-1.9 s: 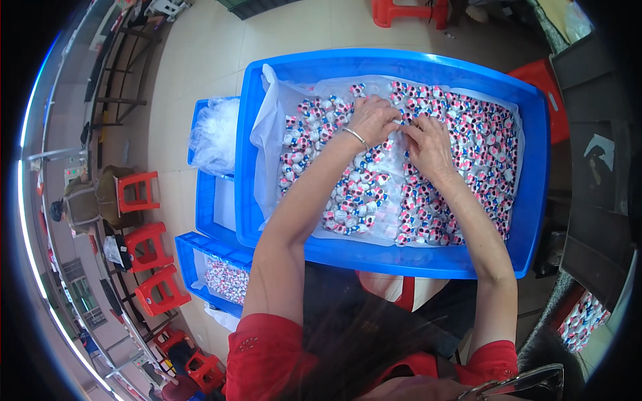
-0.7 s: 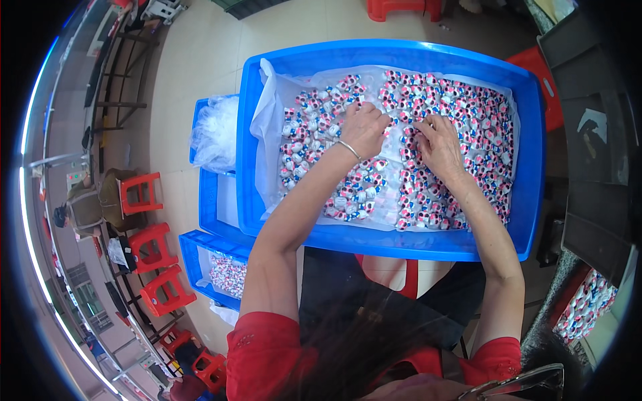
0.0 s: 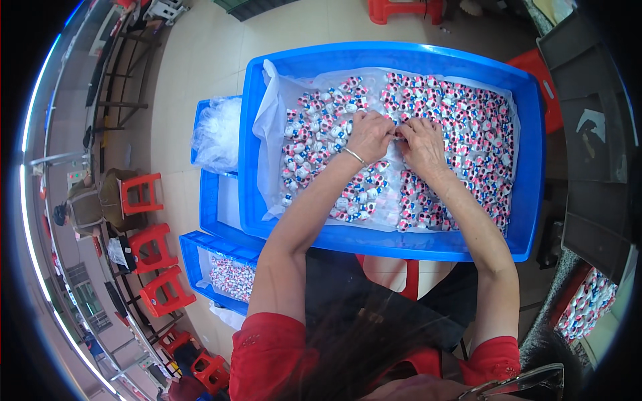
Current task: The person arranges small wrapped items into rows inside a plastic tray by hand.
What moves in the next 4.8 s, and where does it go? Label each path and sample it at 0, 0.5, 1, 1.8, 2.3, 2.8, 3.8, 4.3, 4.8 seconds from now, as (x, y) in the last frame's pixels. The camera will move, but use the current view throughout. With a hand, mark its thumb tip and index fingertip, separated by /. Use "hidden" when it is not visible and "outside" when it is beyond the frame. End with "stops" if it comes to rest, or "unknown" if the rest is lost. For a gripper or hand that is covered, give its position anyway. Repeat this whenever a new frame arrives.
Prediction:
left hand: (388, 137)/(389, 132) (391, 124)/(395, 115) (389, 120)/(392, 113) (377, 146)/(378, 142) (388, 140)/(390, 134) (380, 167)/(382, 160) (392, 156)/(395, 143) (379, 177)/(382, 171) (373, 148)/(371, 139)
right hand: (404, 143)/(400, 132) (404, 137)/(405, 131) (401, 134)/(399, 124) (410, 141)/(407, 131) (404, 133)/(402, 130) (414, 151)/(411, 146) (409, 163)/(401, 152) (416, 169)/(410, 158) (415, 174)/(406, 163)

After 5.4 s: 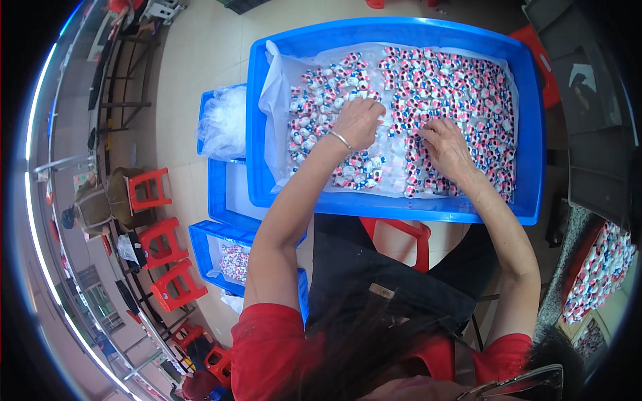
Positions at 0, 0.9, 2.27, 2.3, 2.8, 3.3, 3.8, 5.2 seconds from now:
small white, pink and blue wrapped item: (381, 117) (394, 132) hidden hidden hidden hidden hidden hidden
left hand: (373, 122)/(382, 115) (389, 136)/(387, 128) (379, 118)/(382, 111) (377, 118)/(381, 111) (379, 127)/(381, 119) (376, 115)/(379, 112) (374, 120)/(380, 117) (471, 276)/(477, 275)
right hand: (428, 145)/(421, 133) (413, 147)/(403, 137) (407, 135)/(398, 118) (406, 136)/(398, 118) (404, 136)/(398, 121) (410, 130)/(405, 120) (412, 145)/(414, 132) (557, 337)/(566, 333)

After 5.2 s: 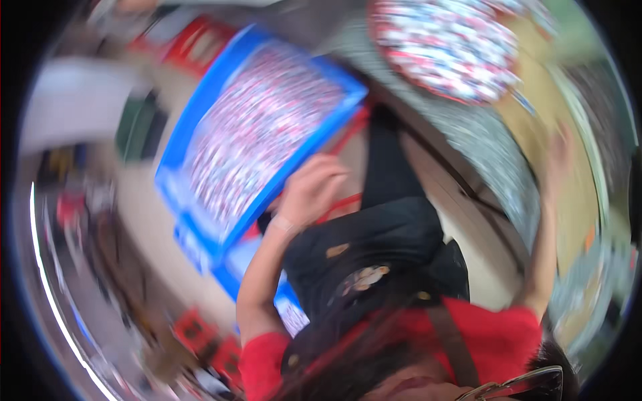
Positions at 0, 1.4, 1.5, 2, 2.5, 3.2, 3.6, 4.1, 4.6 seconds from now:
small white, pink and blue wrapped item: hidden hidden hidden hidden (263, 171) (260, 172) (264, 172) (273, 175) (283, 177)
left hand: (339, 179)/(343, 172) (278, 162)/(269, 154) (279, 164)/(271, 154) (266, 169)/(266, 162) (269, 176)/(265, 168) (268, 174)/(260, 167) (266, 178)/(265, 168) (294, 185)/(294, 174) (280, 186)/(288, 177)
right hand: (550, 135)/(557, 122) (285, 155)/(278, 149) (285, 158)/(277, 152) (288, 158)/(280, 151) (285, 160)/(277, 154) (286, 160)/(278, 154) (284, 158)/(279, 153) (288, 162)/(281, 157) (286, 157)/(280, 153)

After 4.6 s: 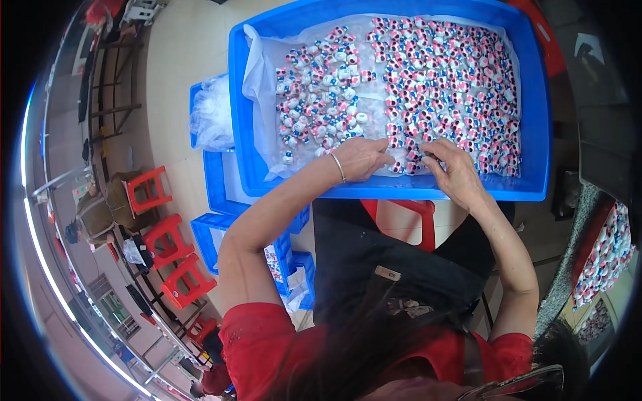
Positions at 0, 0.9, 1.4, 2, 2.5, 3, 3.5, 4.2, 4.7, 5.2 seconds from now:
left hand: (377, 165)/(391, 163) (373, 128)/(391, 116) (370, 104)/(389, 92) (369, 79)/(386, 64) (358, 57)/(369, 42) (369, 84)/(372, 76) (366, 36)/(363, 26) (340, 30)/(340, 28) (347, 41)/(343, 32) (353, 40)/(349, 32)
right hand: (426, 161)/(423, 148) (426, 163)/(422, 150) (425, 165)/(421, 151) (425, 166)/(422, 151) (428, 165)/(426, 150) (408, 110)/(403, 100) (391, 46)/(384, 36) (375, 40)/(374, 29) (377, 44)/(377, 37) (378, 46)/(375, 36)

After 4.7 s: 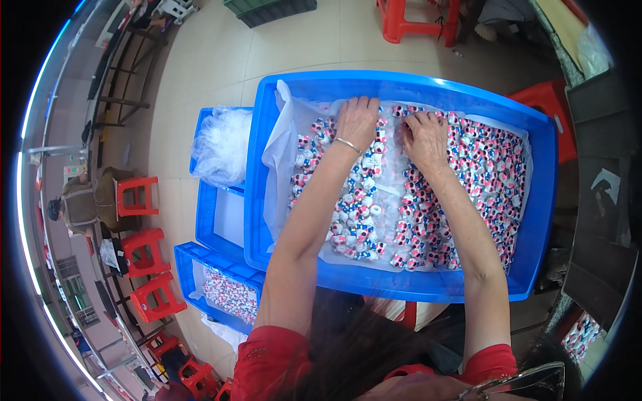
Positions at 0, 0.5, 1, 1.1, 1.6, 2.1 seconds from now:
small white, pink and blue wrapped item: hidden (379, 112) (385, 110) (377, 107) (390, 123) (392, 128)
left hand: (374, 117)/(373, 107) (381, 120)/(380, 110) (382, 116)/(382, 110) (382, 115)/(381, 106) (393, 130)/(385, 121) (391, 135)/(387, 125)
right hand: (404, 129)/(406, 121) (405, 131)/(405, 120) (399, 132)/(392, 117) (400, 131)/(391, 117) (404, 134)/(396, 118) (403, 137)/(399, 125)

